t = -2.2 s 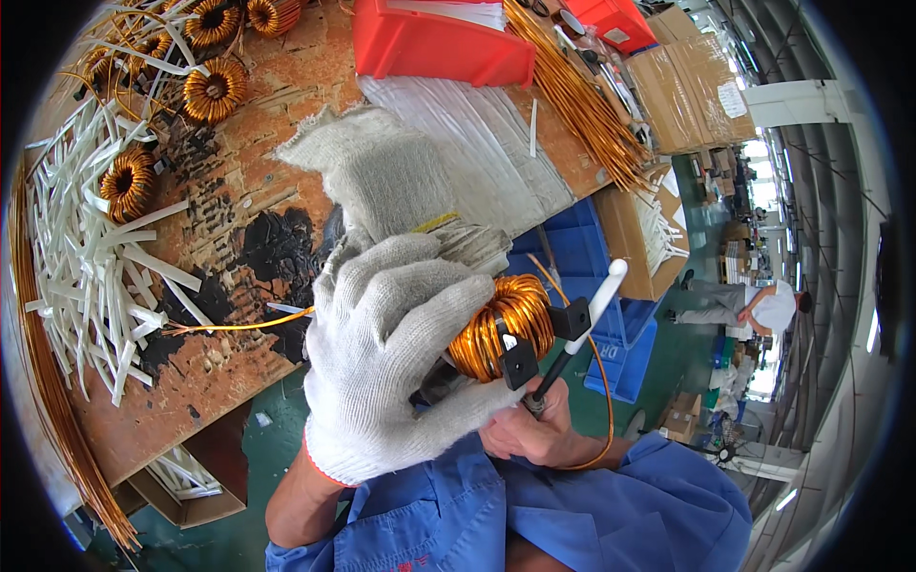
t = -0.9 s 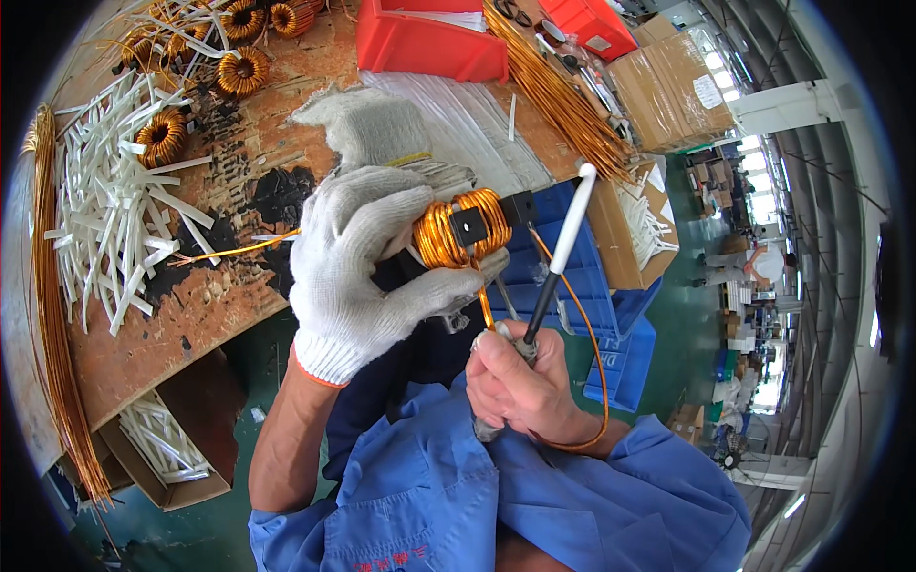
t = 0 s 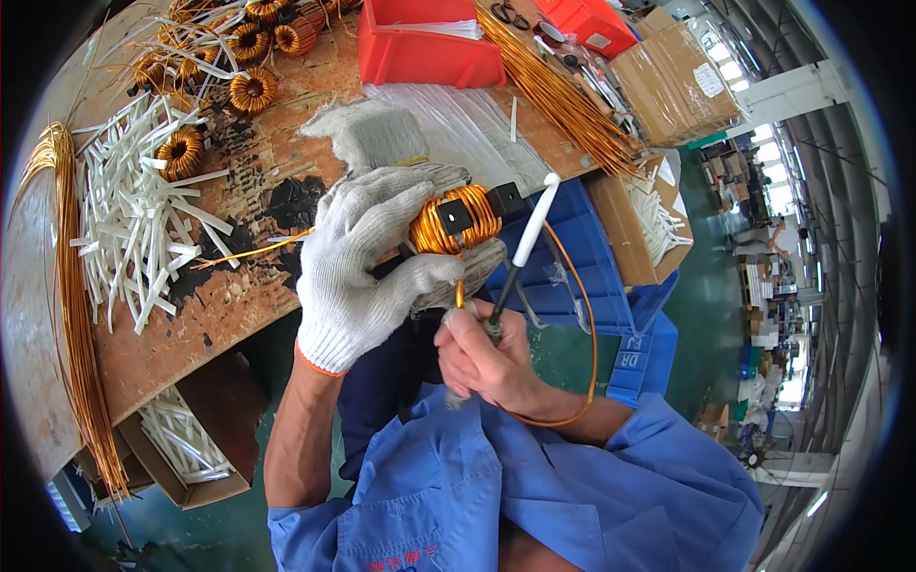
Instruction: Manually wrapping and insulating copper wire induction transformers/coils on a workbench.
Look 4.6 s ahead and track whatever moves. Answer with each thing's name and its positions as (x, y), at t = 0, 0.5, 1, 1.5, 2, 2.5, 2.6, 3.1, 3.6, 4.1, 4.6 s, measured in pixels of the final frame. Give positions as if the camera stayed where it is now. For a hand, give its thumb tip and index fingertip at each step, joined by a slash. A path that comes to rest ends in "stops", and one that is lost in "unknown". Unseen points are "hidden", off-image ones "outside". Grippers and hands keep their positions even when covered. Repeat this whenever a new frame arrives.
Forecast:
hook tool with white tip and wrapped handle: (502, 297) (525, 284) (519, 259) (505, 254) (506, 255) (532, 274) (520, 276) (533, 299) (537, 296) (555, 305) (589, 357)
length of copper winding wire: (593, 375) (606, 373) (600, 361) (601, 354) (614, 356) (625, 363) (618, 369) (613, 403) (629, 404) (617, 399) (633, 378)
left hand: (455, 278)/(423, 188) (450, 265)/(433, 192) (418, 259)/(419, 195) (433, 244)/(416, 201) (449, 259)/(418, 185) (459, 266)/(408, 172) (459, 262)/(411, 170) (470, 266)/(434, 181) (434, 214)/(434, 185) (268, 219)/(298, 183) (490, 357)/(509, 321)
right hand: (454, 316)/(444, 346) (475, 303)/(462, 325) (485, 269)/(466, 303) (462, 275)/(447, 305) (467, 282)/(454, 310) (493, 296)/(484, 332) (484, 299)/(476, 335) (488, 319)/(488, 363) (496, 318)/(490, 358) (511, 327)/(503, 367) (534, 396)/(515, 412)

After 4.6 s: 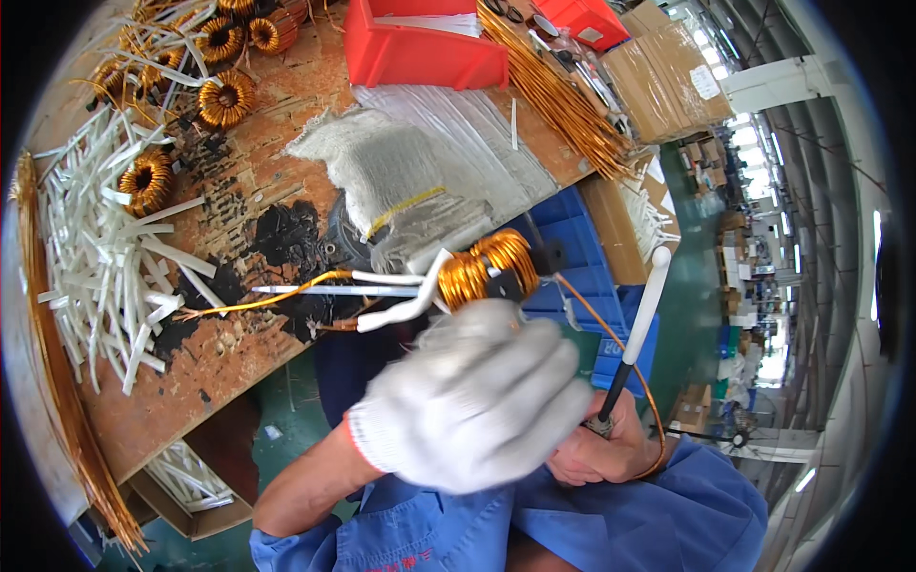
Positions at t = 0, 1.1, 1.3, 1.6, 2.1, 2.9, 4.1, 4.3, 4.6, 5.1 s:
hook tool with white tip and wrapped handle: (611, 396) (525, 380) (515, 382) (505, 379) (483, 378) (498, 362) (514, 402) (461, 370) (499, 371) (585, 432)
length of copper winding wire: (657, 422) (691, 163) (746, 133) (697, 162) outside (581, 73) (649, 52) outside (563, 191) (557, 394)
left hand: (521, 408)/(545, 379) (661, 371)/(551, 414) (689, 169)/(589, 289) (572, 41)/(529, 135) (444, 10)/(440, 77) (497, 139)/(469, 131) (541, 7)/(510, 72) (457, 31)/(440, 84) (525, 163)/(448, 129) (534, 372)/(532, 359)
right hand: (560, 436)/(542, 451) (524, 411)/(504, 396) (521, 416)/(492, 391) (520, 419)/(482, 388) (494, 408)/(456, 394) (503, 389)/(488, 396) (524, 419)/(505, 439) (479, 379)/(446, 404) (511, 380)/(493, 413) (586, 443)/(578, 461)

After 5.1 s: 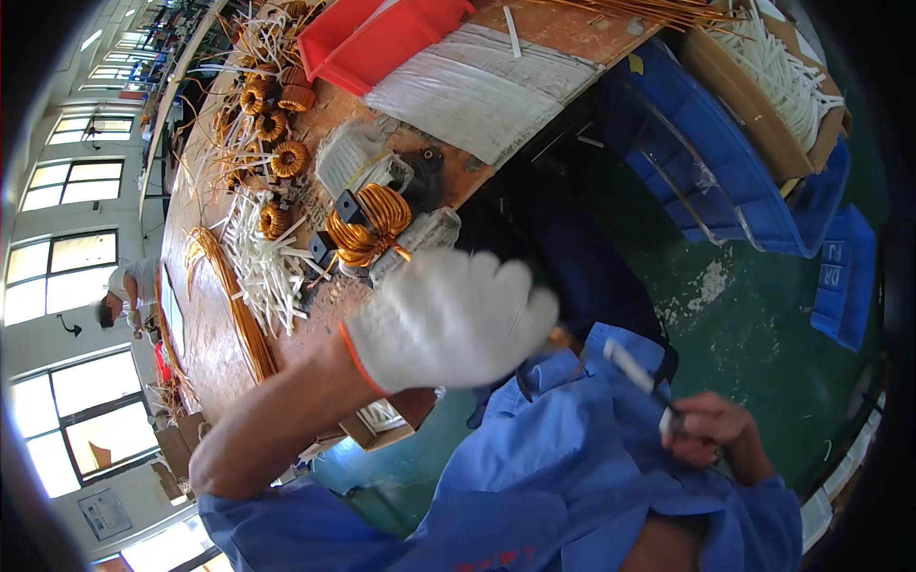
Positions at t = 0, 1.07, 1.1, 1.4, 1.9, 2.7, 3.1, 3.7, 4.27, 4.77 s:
hook tool with white tip and wrapped handle: (666, 405) (438, 325) (450, 327) (564, 374) (427, 56) stops
length of copper winding wire: (561, 339) (321, 50) (322, 50) (443, 300) (422, 298) (578, 301) (599, 292) hidden hidden (587, 204)
left hand: (514, 306)/(496, 291) (300, 106)/(326, 136) (312, 107)/(334, 142) (406, 208)/(364, 194) (383, 187)/(372, 183) (571, 298)/(590, 280) (582, 291)/(594, 283) (577, 222)/(584, 218) (597, 136)/(599, 142) (579, 195)/(574, 194)
right hand: (677, 421)/(664, 443) (445, 309)/(422, 348) (453, 314)/(433, 354) (579, 379)/(574, 417) (428, 223)/(463, 195) (676, 310)/(674, 305) (760, 77)/(765, 84) unknown

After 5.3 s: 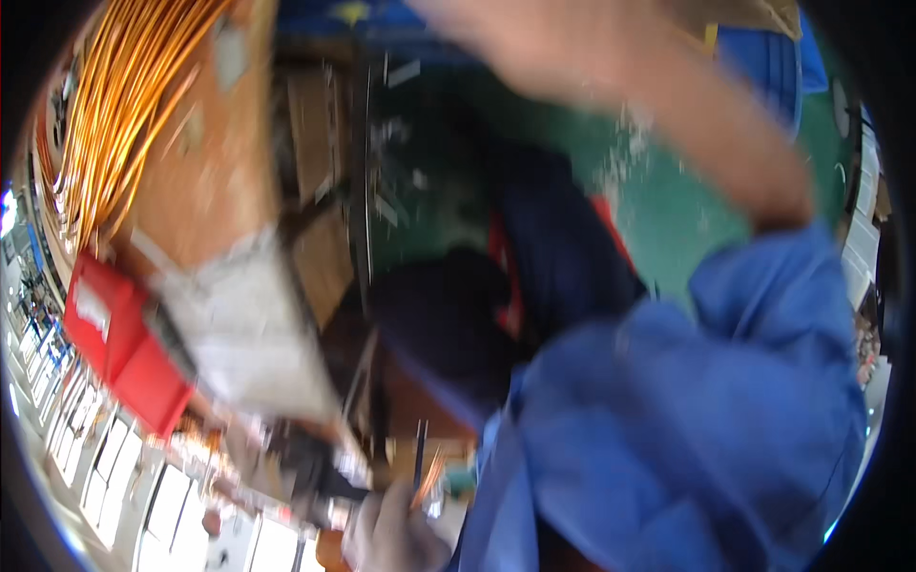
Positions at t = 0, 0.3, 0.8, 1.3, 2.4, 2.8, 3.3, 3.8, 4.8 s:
length of copper winding wire: (428, 483) hidden hidden hidden (488, 466) (502, 484) (500, 493) (471, 479) (463, 474)
bunch of white insulating sleeves: hidden hidden hidden hidden (550, 185) (222, 385) (222, 364) (204, 355) (204, 355)
left hand: (405, 495)/(393, 481) (361, 529)/(352, 508) (330, 473)/(301, 461) (284, 445)/(255, 427) (460, 498)/(447, 497) (469, 494)/(455, 494) (462, 492)/(451, 492) (454, 485)/(439, 486) (446, 489)/(437, 489)

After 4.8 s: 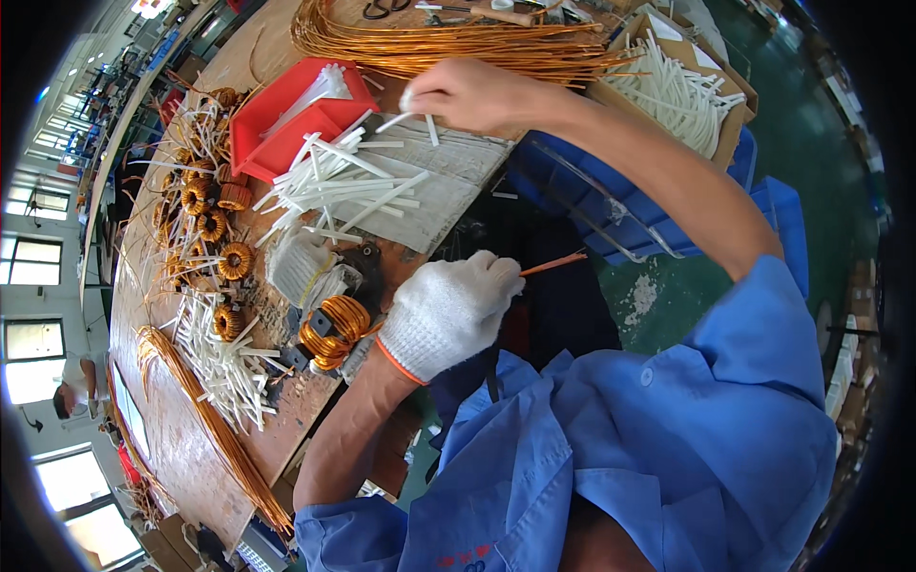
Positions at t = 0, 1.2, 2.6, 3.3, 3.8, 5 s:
length of copper winding wire: (532, 270) (569, 319) (561, 315) (549, 318) (533, 324) (517, 307)
single white insulating sleeve: (396, 120) (606, 317) (589, 315) (597, 305) (584, 311) (552, 298)
left hand: (506, 291)/(506, 280) (548, 329)/(552, 319) (554, 321)/(552, 312) (542, 328)/(542, 304) (514, 333)/(514, 330) (471, 342)/(471, 330)
right hand: (408, 116)/(418, 115) (611, 327)/(603, 298) (578, 332)/(584, 294) (564, 328)/(573, 299) (556, 330)/(559, 304) (544, 304)/(560, 315)

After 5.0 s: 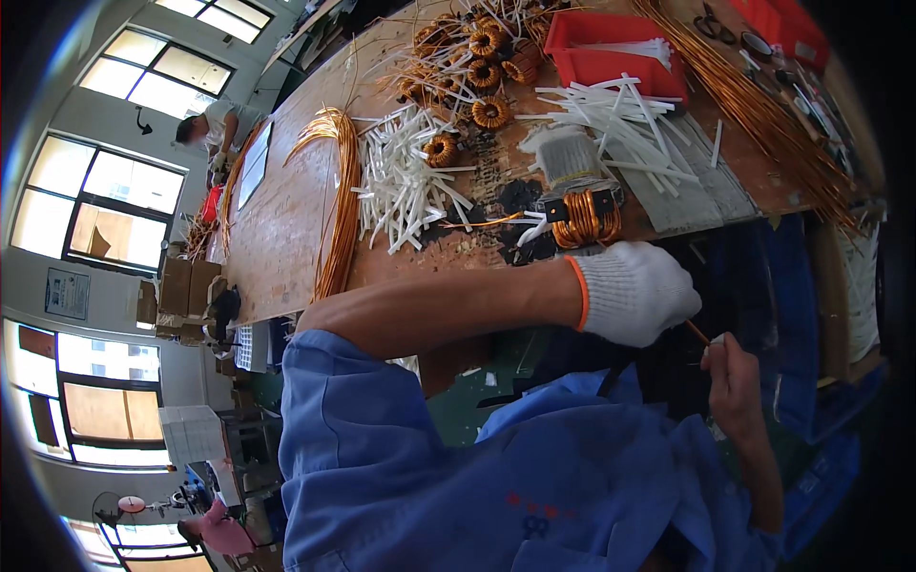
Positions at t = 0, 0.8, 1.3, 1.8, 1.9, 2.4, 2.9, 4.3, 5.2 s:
copper-wound toroidal coil with black brackets: (585, 219) (585, 219) (599, 228) (591, 231) (609, 206) (597, 216) (600, 220) (597, 213) (587, 226)
length of copper winding wire: (696, 329) (677, 324) (618, 298) (717, 322) (744, 291) (744, 239) (744, 239) (745, 181) hidden
single white insulating sleeve: (714, 347) (694, 323) (654, 367) (660, 275) (680, 245) (676, 233) (676, 233) (676, 183) (645, 186)
metal vise handle: hidden hidden hidden hidden hidden (584, 295) (620, 306) (596, 308) (565, 326)
left hand: (659, 321)/(661, 314) (653, 322)/(657, 314) (615, 194)/(593, 174) (614, 200)/(591, 176) (607, 221)/(592, 183) (606, 233)/(600, 191) (609, 240)/(601, 200) (613, 209)/(598, 195) (603, 223)/(595, 199)
right hand: (714, 343)/(711, 363) (687, 331)/(679, 342) (657, 368)/(645, 378) (621, 261)/(630, 256) (632, 252)/(640, 248) (611, 279)/(590, 304) (634, 283)/(637, 303) (581, 330)/(584, 296) (629, 335)/(645, 278)

